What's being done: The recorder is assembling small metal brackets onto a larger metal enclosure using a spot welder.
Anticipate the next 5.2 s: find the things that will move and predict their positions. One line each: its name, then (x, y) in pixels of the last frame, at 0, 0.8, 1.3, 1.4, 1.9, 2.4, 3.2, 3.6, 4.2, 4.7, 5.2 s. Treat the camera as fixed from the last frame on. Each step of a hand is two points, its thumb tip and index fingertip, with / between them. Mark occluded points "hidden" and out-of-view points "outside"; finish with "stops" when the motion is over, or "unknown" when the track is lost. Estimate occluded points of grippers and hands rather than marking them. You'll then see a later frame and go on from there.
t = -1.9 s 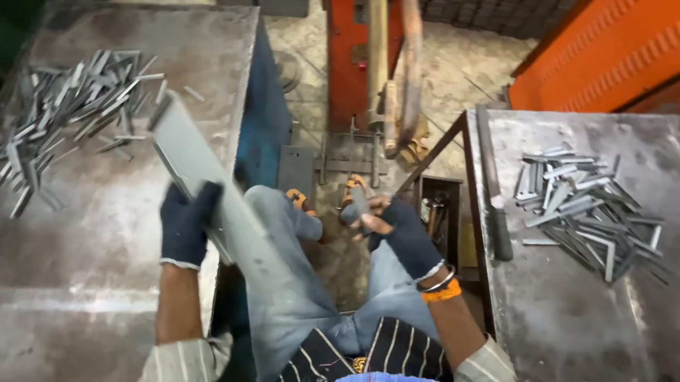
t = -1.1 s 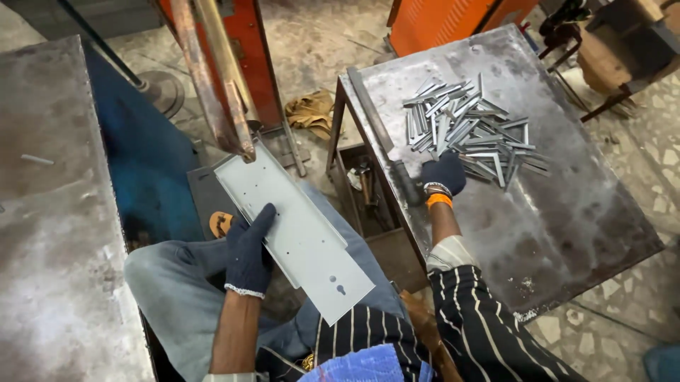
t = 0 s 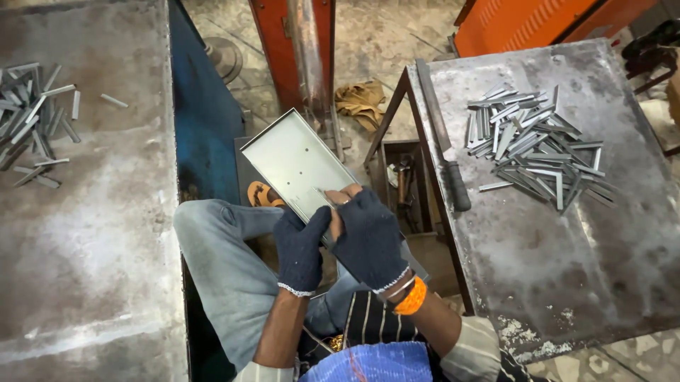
grey metal enclosure panel: (313, 196) (266, 228) (280, 186) (277, 182) (274, 191) (242, 155) (236, 180) (159, 251) outside stops
grey metal enclosure panel: hidden hidden hidden hidden hidden hidden (42, 277) (42, 277) (42, 277) (42, 277) (58, 278)
flat metal spacer strip: hidden hidden hidden hidden hidden hidden hidden hidden (196, 308) (205, 280) (223, 272)
small metal bracket: (327, 198) (320, 177) (329, 140) (330, 141) (336, 143) hidden hidden hidden hidden hidden hidden
left hand: (322, 211)/(323, 202) (297, 219)/(288, 205) (294, 169)/(290, 149) (295, 169)/(288, 147) (298, 181)/(294, 172) (270, 125)/(269, 112) (281, 150)/(280, 128) (218, 207)/(206, 189) outside (155, 253)/(98, 256) (152, 255)/(89, 261)
right hand: (336, 211)/(331, 191) (327, 204)/(323, 173) (331, 161)/(339, 164) (330, 162)/(342, 168) (333, 165)/(347, 173) (323, 168)/(332, 163) (335, 192)/(344, 193) (265, 215)/(284, 213) (207, 316)/(218, 307) (213, 282)/(221, 281) (230, 272)/(236, 273)

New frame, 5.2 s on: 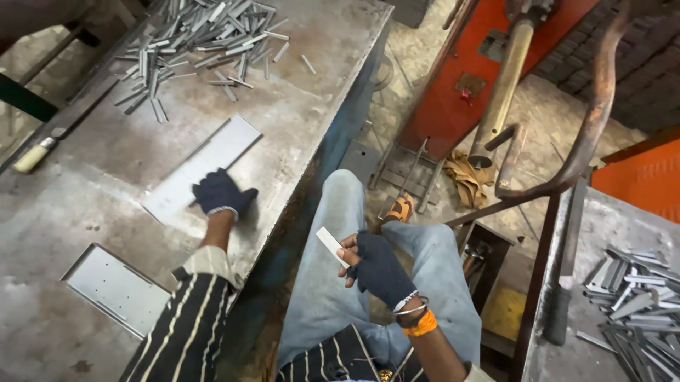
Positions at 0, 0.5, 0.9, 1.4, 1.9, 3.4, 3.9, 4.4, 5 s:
grey metal enclosure panel: (202, 170) (259, 199) (277, 158) (406, 226) (466, 258) (461, 234) (465, 239) (485, 234) (487, 225)
flat metal spacer strip: (333, 246) (334, 248) (360, 224) (472, 241) hidden hidden hidden hidden hidden
small metal bracket: (595, 343) (595, 343) (595, 343) (595, 343) (595, 323) (513, 246) (522, 233) (545, 225) (557, 208)
left hand: (258, 192)/(215, 168) (279, 207)/(230, 178) (277, 162)/(251, 149) (384, 187)/(392, 190) (447, 227)/(444, 222) (454, 243)/(450, 237) (448, 240)/(441, 231) (467, 231)/(458, 212) (476, 204)/(476, 186)
right hand: (340, 250)/(340, 253) (342, 252)/(341, 257) (370, 234)/(366, 229) (473, 253)/(470, 241) (567, 310)/(576, 325) (477, 262)/(485, 241) (490, 251)/(499, 228) (501, 249)/(517, 221) (510, 223)/(519, 234)

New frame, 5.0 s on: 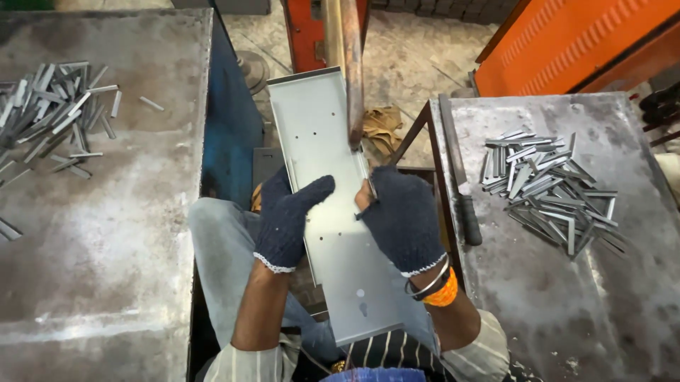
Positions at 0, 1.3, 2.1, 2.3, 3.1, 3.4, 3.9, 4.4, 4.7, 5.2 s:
grey metal enclosure panel: (334, 204) (321, 166) (327, 174) (306, 186) (184, 200) (137, 320) outside stops
grey metal enclosure panel: hidden hidden hidden hidden (61, 288) (61, 288) (61, 288) (53, 299) (122, 288) (118, 266)
flat metal spacer strip: hidden hidden hidden hidden (294, 224) (264, 254) (229, 284) (207, 300) (212, 273) (243, 242)
left hand: (327, 184)/(325, 165) (311, 133)/(311, 119) (316, 149)/(321, 140) (296, 159)/(301, 155) (177, 202)/(210, 204) (114, 317)/(117, 310) outside (138, 272)/(66, 267) (183, 268)/(123, 261) (108, 255)/(142, 232)
right hand: (361, 188)/(374, 194) (356, 192)/(365, 192) (361, 213)/(368, 214) (339, 215)/(339, 191) (300, 234)/(299, 241) (271, 263)/(271, 258) (232, 294)/(240, 289) (213, 306)/(219, 304) (219, 281)/(223, 275) (246, 247)/(249, 243)

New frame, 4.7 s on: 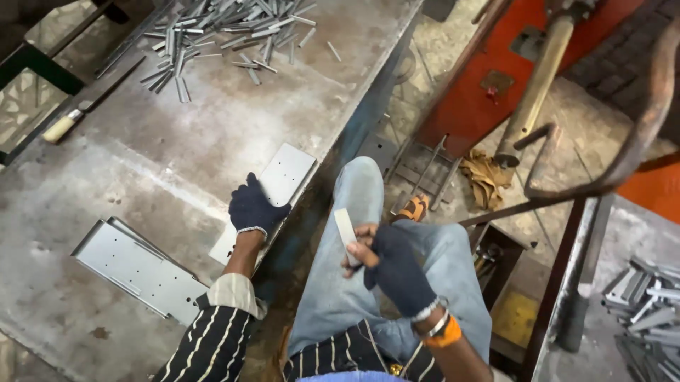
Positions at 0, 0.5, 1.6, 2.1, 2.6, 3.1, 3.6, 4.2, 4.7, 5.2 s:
grey metal enclosure panel: (266, 202) (343, 196) (653, 340) (649, 323) (646, 323) (606, 308) (598, 303) (628, 323) (663, 308) (634, 261)
flat metal spacer strip: (346, 232) (387, 222) hidden hidden hidden hidden hidden hidden hidden hidden
small metal bracket: hidden hidden hidden hidden hidden (600, 300) (586, 289) (603, 321) (611, 287) (565, 222)
left hand: (289, 208)/(248, 175) (277, 171)/(304, 166) (538, 275)/(538, 272) (546, 280)/(538, 274) (544, 280)/(537, 275) (532, 286)/(529, 277) (535, 286)/(528, 273) (547, 297)/(535, 277) (548, 294)/(536, 275) (509, 234)/(500, 223)
right hand: (353, 244)/(350, 239) (392, 228)/(386, 225) (629, 294)/(644, 309) (625, 308)/(636, 324) (621, 310)/(616, 310) (600, 309)/(598, 303) (589, 300)/(595, 301) (603, 317)/(639, 317) (599, 302)/(625, 281) (552, 241)/(559, 235)

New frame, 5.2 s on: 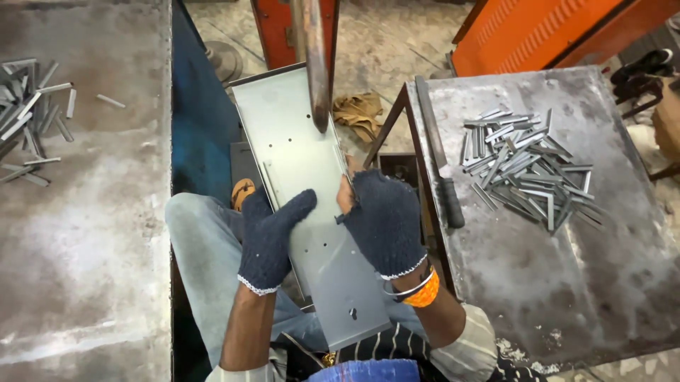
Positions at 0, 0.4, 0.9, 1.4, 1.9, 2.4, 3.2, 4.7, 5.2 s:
grey metal enclosure panel: (311, 204) (303, 199) (311, 191) (286, 160) (291, 157) (273, 186) (111, 367) outside outside
grey metal enclosure panel: hidden hidden hidden hidden hidden outside outside (76, 314) (100, 257)
flat metal spacer strip: hidden hidden hidden hidden hidden hidden (186, 325) (198, 292) (231, 234)
left hand: (308, 199)/(305, 191) (302, 187)/(304, 179) (307, 182)/(310, 168) (286, 135)/(290, 129) (290, 135)/(294, 122) (277, 168)/(284, 153) (105, 362)/(103, 360) (166, 274)/(88, 275) (164, 234)/(135, 213)
right hand: (341, 185)/(345, 176) (334, 171)/(343, 174) (340, 162)/(354, 176) (333, 173)/(339, 169) (343, 173)/(351, 171) (328, 199)/(327, 161) (198, 337)/(216, 322) (200, 298)/(210, 289) (234, 241)/(236, 239)

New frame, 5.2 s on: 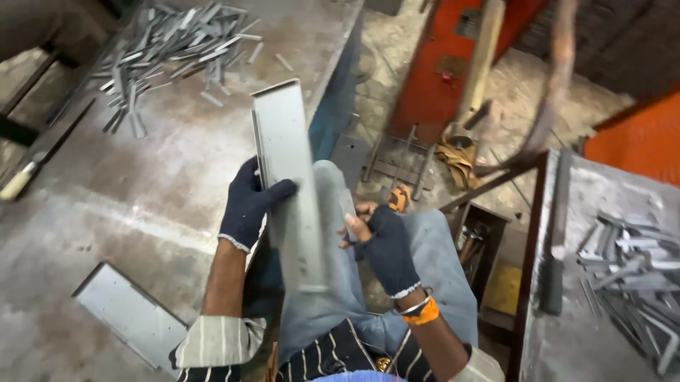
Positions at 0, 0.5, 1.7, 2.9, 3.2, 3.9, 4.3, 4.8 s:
grey metal enclosure panel: (290, 186) (530, 271) (608, 270) outside outside (568, 201) (550, 193) (530, 153)
flat metal spacer strip: (347, 210) (511, 250) (509, 261) hidden hidden hidden hidden hidden
small metal bracket: hidden hidden (496, 246) (557, 262) (530, 229) (491, 186) hidden hidden
left hand: (293, 186)/(273, 159) (447, 233)/(448, 226) (485, 250)/(484, 237) (508, 268)/(499, 245) (483, 235)/(473, 216) (447, 191)/(447, 176) (445, 184)/(446, 167) (456, 136)/(459, 127)
right hand: (351, 217)/(348, 216) (510, 256)/(506, 248) (505, 267)/(514, 259) (549, 290)/(567, 260) (517, 261)/(531, 236) (474, 207)/(489, 218) (470, 208)/(484, 213) (482, 192)/(494, 195)

